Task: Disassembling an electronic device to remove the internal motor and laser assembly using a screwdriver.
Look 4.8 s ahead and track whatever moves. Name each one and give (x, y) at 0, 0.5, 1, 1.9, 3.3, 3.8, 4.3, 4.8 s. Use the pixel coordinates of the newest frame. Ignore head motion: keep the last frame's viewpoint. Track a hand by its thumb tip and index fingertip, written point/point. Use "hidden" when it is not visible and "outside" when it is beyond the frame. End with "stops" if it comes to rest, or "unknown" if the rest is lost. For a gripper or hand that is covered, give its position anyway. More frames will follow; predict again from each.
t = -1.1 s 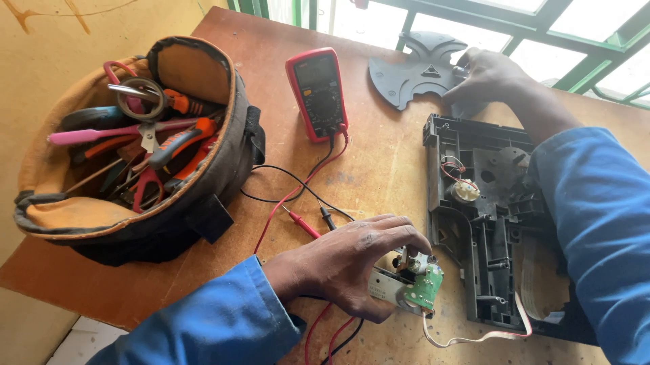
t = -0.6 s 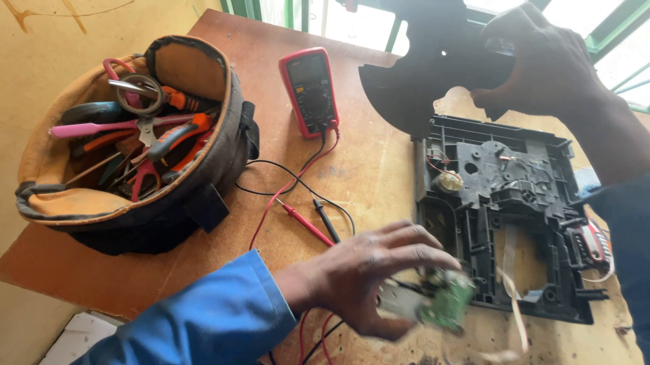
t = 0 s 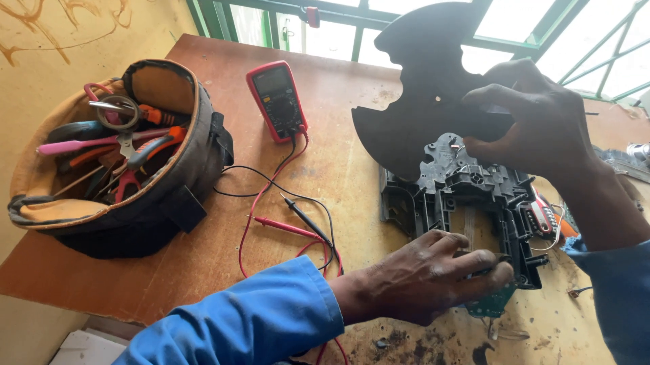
metal laser and motor assembly: (485, 294) (448, 240) (400, 215) (404, 269) (424, 257) (416, 257) (397, 251) (391, 256)
gray three-lobed disc carousel plate: (432, 96) (460, 96) (499, 134) (497, 152) stops
black plastic drive chassis: (462, 203) (435, 174) (410, 158) stops
clear-handled screwdriver: (495, 106) (519, 113) (541, 161) (481, 305) (477, 255) (474, 265) (481, 256) (479, 245)
left hand: (457, 287)/(507, 271) (425, 235)/(465, 214) (376, 228)/(417, 187) (380, 334)/(410, 246) (409, 257)/(407, 273) (398, 246)/(398, 270) (387, 241)/(382, 263) (379, 235)/(354, 234)
right hand: (466, 134)/(471, 99) (484, 143)/(502, 111) (500, 171)/(537, 152) (434, 331)/(438, 263) (449, 248)/(472, 281) (441, 299)/(445, 287) (448, 256)/(448, 277) (451, 248)/(453, 233)

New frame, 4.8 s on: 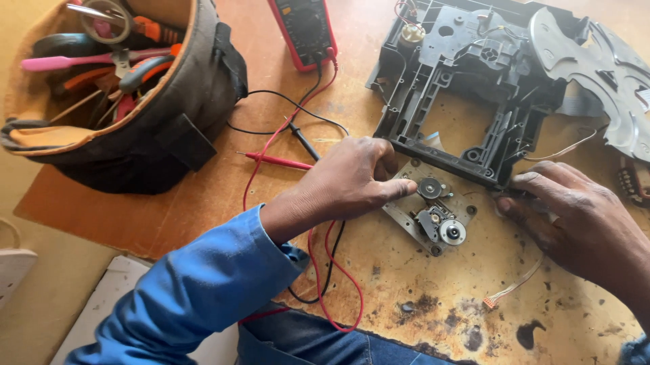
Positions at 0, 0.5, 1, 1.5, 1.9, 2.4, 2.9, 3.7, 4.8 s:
clear-handled screwdriver: (538, 206) (537, 202) (554, 209) (541, 206) stops
red multimeter probe: (277, 160) (277, 160) (300, 190) (329, 173) (418, 205) (546, 252) (612, 169) (495, 197) (487, 210)
black multimeter probe: (304, 141) (304, 141) (304, 185) (344, 174) outside (562, 257) (347, 79) (406, 177) (393, 175)
left hand: (416, 185)/(385, 182) (291, 118)/(303, 111) (296, 199)/(307, 183) (332, 178)/(327, 167) (581, 345)/(632, 330) (543, 254)/(562, 242) (360, 82)/(349, 75) (432, 186)/(425, 189) (415, 180)/(419, 188)
right hand: (505, 206)/(510, 189) (508, 199)/(509, 184) (510, 202)/(517, 188) (542, 202)/(547, 197) (543, 298)/(530, 235) (506, 249)/(525, 217) (642, 213)/(604, 167) (494, 211)/(487, 175) (480, 227)/(479, 181)

